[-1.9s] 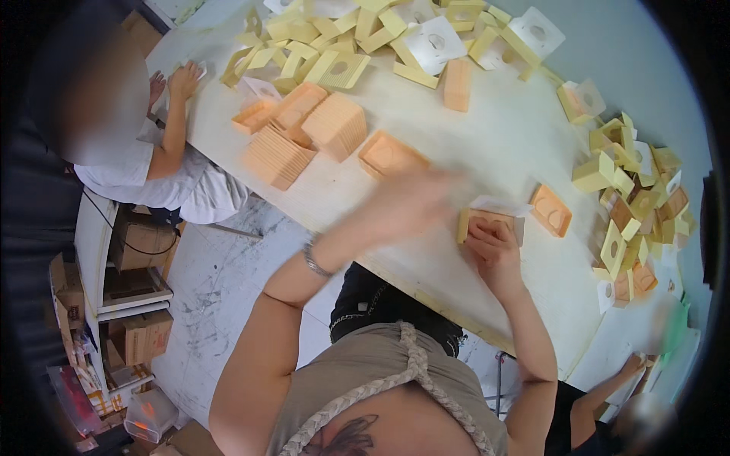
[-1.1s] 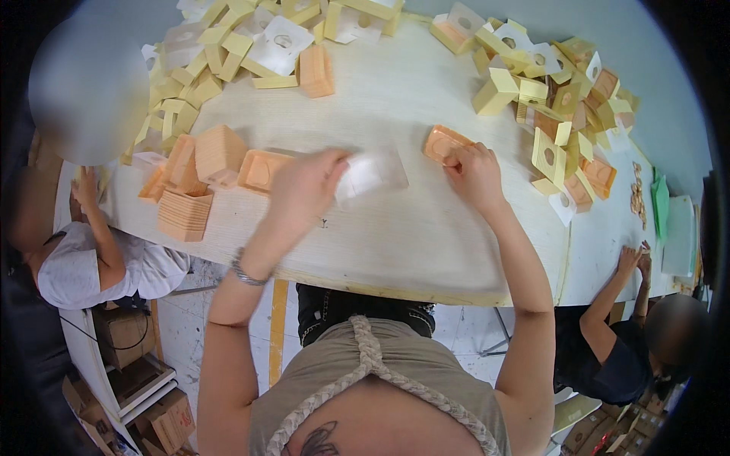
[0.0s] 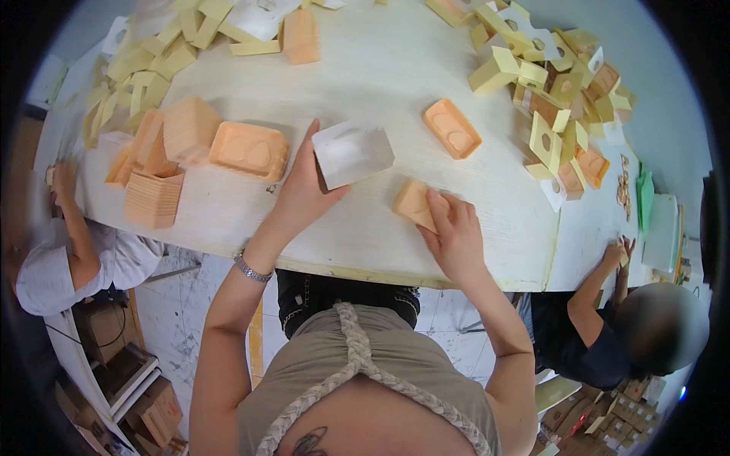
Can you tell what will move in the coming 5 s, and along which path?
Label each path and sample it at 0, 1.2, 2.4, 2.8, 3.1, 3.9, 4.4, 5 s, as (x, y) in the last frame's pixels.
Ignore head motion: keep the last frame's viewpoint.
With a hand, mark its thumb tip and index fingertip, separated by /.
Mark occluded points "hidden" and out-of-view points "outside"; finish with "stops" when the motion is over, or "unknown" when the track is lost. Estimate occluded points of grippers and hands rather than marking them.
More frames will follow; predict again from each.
yellow carton with white lid: (352, 155) (358, 158) (358, 158) (362, 157) (365, 157) (538, 46) hidden hidden
orange plastic tray: (419, 205) (361, 166) (356, 166) (361, 163) (364, 162) (532, 57) hidden hidden
yellow carton with white lid: (258, 23) (258, 23) (258, 23) (258, 23) (258, 23) (265, 8) (281, 50) (365, 187)
orange plastic tray: (453, 128) (453, 128) (453, 128) (453, 128) (453, 128) (453, 128) (440, 130) (448, 150)
left hand: (345, 187)/(315, 120) (352, 197)/(332, 122) (353, 193)/(329, 130) (354, 193)/(328, 129) (357, 192)/(331, 129) (269, 35)/(253, 16) (242, 84)/(241, 35) (342, 200)/(310, 141)
right hand: (422, 229)/(424, 195) (401, 181)/(392, 164) (388, 167)/(382, 141) (407, 181)/(399, 167) (387, 186)/(379, 176) (466, 122)/(469, 113) (442, 155)/(444, 151) (458, 153)/(459, 147)

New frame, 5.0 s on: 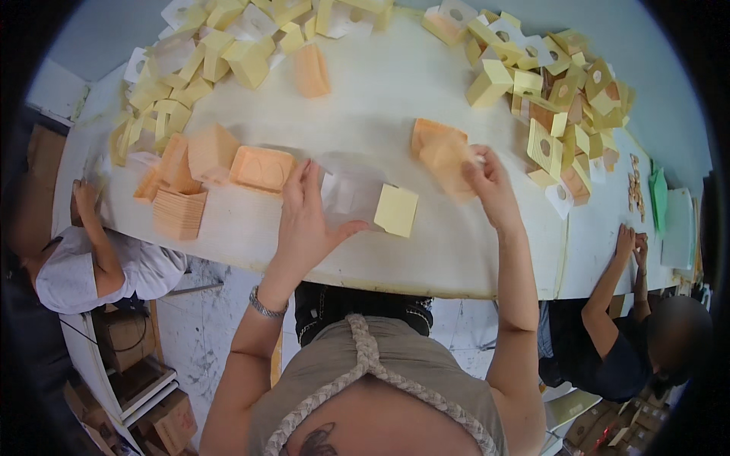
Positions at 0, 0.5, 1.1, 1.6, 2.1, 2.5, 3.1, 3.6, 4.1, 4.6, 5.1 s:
yellow carton with white lid: (371, 203) (410, 229) (353, 192) (415, 160) (401, 175) (395, 174) (392, 179) (390, 178) (391, 187) (392, 186) (396, 191)
orange plastic tray: (451, 165) (420, 184) (413, 190) (407, 187) (397, 189) (394, 187) (392, 187) (391, 184) (395, 191) (391, 192) (398, 195)
left hand: (352, 216)/(320, 162) (382, 190)/(390, 177) (339, 190)/(321, 158) (376, 218)/(360, 148) (391, 216)/(388, 163) (385, 216)/(378, 162) (379, 212)/(372, 166) (381, 210)/(369, 163) (387, 217)/(371, 171) (386, 218)/(371, 169) (396, 220)/(379, 180)
right hand: (461, 167)/(462, 163) (433, 206)/(436, 174) (422, 212)/(411, 189) (428, 211)/(410, 187) (423, 206)/(404, 188) (429, 204)/(414, 189) (432, 206)/(423, 196) (420, 202)/(417, 181) (405, 209)/(414, 182) (431, 211)/(423, 198) (418, 181)/(422, 182)

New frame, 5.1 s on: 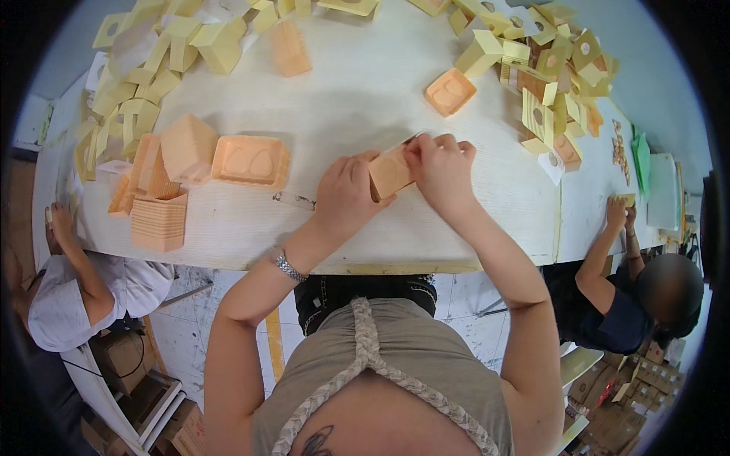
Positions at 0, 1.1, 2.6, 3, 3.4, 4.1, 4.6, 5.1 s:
yellow carton with white lid: (394, 169) (391, 160) (387, 161) (383, 159) (389, 164) (536, 27) hidden hidden
yellow carton with white lid: hidden hidden hidden hidden hidden (353, 0) (370, 128) (360, 166)
orange plastic tray: (449, 91) (449, 91) (449, 91) (449, 91) (449, 91) (449, 91) (446, 114) (468, 100)
left hand: (392, 199)/(372, 159) (385, 195)/(364, 153) (375, 193)/(364, 135) (373, 193)/(356, 145) (378, 197)/(360, 145) (328, 69)/(337, 52) (341, 110)/(351, 111) (363, 201)/(307, 131)
right hand: (412, 156)/(417, 157) (408, 156)/(415, 146) (396, 205)/(376, 194) (420, 190)/(409, 182) (389, 199)/(379, 175) (478, 84)/(488, 57) (432, 133)/(440, 130) (488, 89)/(483, 92)

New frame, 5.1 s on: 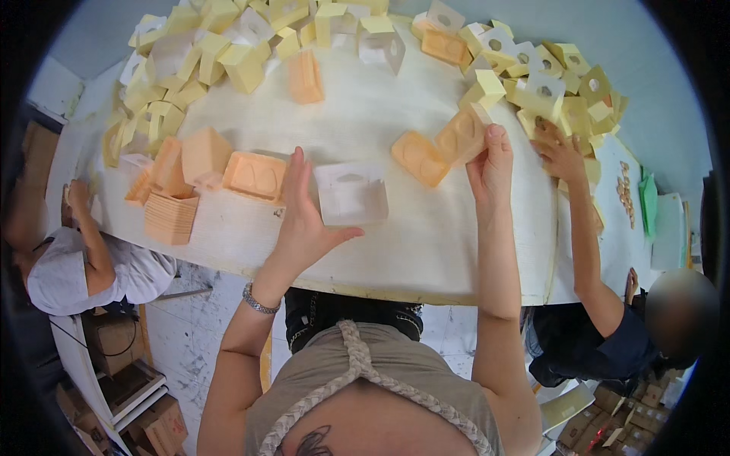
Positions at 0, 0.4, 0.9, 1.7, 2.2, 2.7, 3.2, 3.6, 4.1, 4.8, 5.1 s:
yellow carton with white lid: (351, 194) (338, 188) (335, 185) (348, 199) (349, 194) (348, 194) (344, 198) (350, 196) (351, 196) (583, 64) (583, 64)
orange plastic tray: (461, 137) (426, 200) (417, 192) (355, 207) (355, 205) (356, 200) (352, 204) (357, 201) (365, 198) hidden hidden
yellow carton with white lid: hidden hidden hidden (254, 121) (254, 121) (254, 121) (254, 121) (254, 121) (254, 121) (349, 129) (334, 167)
orange plastic tray: (420, 158) (420, 158) (420, 158) (420, 158) (420, 158) (420, 158) (420, 158) (420, 158) (420, 158) (423, 150) (432, 171)
left hand: (354, 226)/(307, 157) (348, 223)/(305, 169) (346, 222)/(303, 171) (353, 232)/(332, 169) (352, 236)/(332, 178) (352, 230)/(331, 182) (351, 232)/(329, 184) (351, 230)/(331, 181) (350, 229)/(335, 174) (317, 154)/(338, 136) (335, 235)/(345, 227)
right hand: (482, 127)/(477, 130) (433, 236)/(452, 221) (445, 206)/(432, 209) (380, 222)/(356, 205) (396, 215)/(377, 202) (402, 215)/(388, 195) (385, 213)/(376, 193) (398, 224)/(390, 211) (358, 233)/(346, 207) (435, 167)/(448, 137) (433, 183)/(438, 173)

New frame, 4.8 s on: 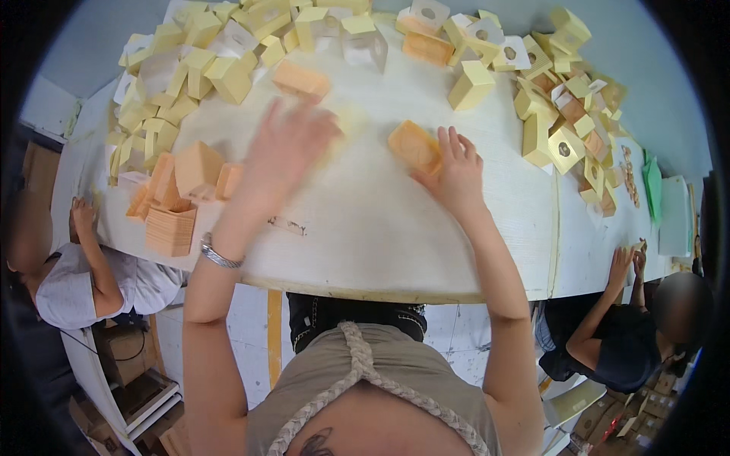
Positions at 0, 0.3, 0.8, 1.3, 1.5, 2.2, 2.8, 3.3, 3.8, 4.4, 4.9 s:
yellow carton with white lid: (336, 131) (325, 169) (345, 180) (356, 191) (355, 187) (355, 191) (351, 183) (361, 194) (363, 195) (368, 201) (381, 203)
orange plastic tray: (415, 147) (426, 168) (448, 172) (354, 198) (352, 198) (348, 195) (347, 191) (352, 198) (352, 200) (357, 203) (373, 205)
left hand: (307, 158)/(326, 138) (331, 237)/(340, 229) (342, 224)/(345, 204) (349, 229)/(332, 174) (348, 230)/(332, 175) (353, 226)/(331, 176) (351, 221)/(326, 174) (353, 224)/(335, 178) (355, 226)/(336, 181) (353, 227)/(340, 180) (334, 222)/(338, 166)
right hand: (430, 164)/(441, 132) (428, 181)/(433, 170) (450, 209)/(466, 178) (397, 209)/(373, 198) (393, 207)/(369, 196) (389, 209)/(378, 189) (384, 195)/(377, 181) (385, 213)/(380, 195) (385, 209)/(381, 195) (395, 225)/(388, 219) (398, 206)/(391, 196)

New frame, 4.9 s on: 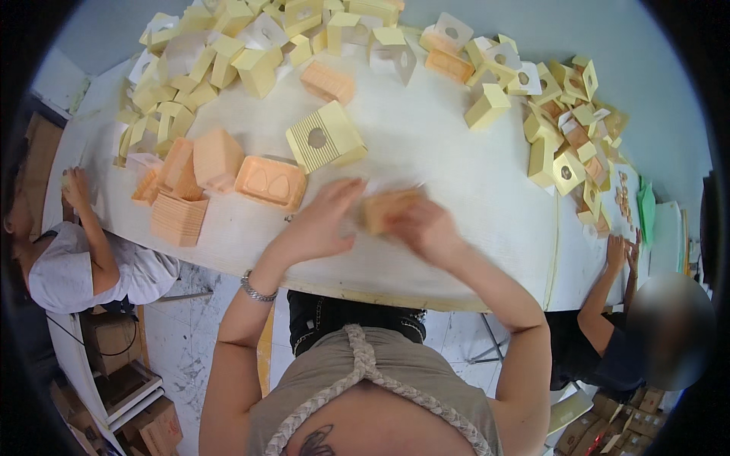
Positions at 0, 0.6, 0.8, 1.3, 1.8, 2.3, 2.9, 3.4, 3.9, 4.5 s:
yellow carton with white lid: (394, 210) (532, 71) stops
yellow carton with striped lid: (325, 138) (316, 105) (298, 104) stops
yellow carton with white lid: (391, 54) (381, 53) (351, 45) (344, 35) (388, 171) (389, 184) (390, 182) (387, 185) (390, 186) (562, 38)
orange plastic tray: (449, 65) (449, 65) (441, 56) (419, 141) (421, 174) (390, 192) (389, 188) (386, 189) (386, 191) hidden
left hand: (350, 225)/(359, 171) (310, 138)/(309, 113) (302, 139)/(299, 105) (341, 41)/(329, 21) (392, 199)/(369, 159) (375, 215)/(370, 169) (373, 214)/(368, 171) (378, 219)/(363, 175) (379, 218)/(365, 178) (372, 203)/(344, 157)
right hand: (412, 214)/(406, 204) (389, 83)/(395, 66) (427, 62)/(430, 47) (427, 159)/(424, 136) (427, 199)/(419, 174) (420, 207)/(407, 193) (416, 212)/(409, 196) (411, 200)/(410, 172) (424, 209)/(417, 196) (460, 81)/(460, 59)

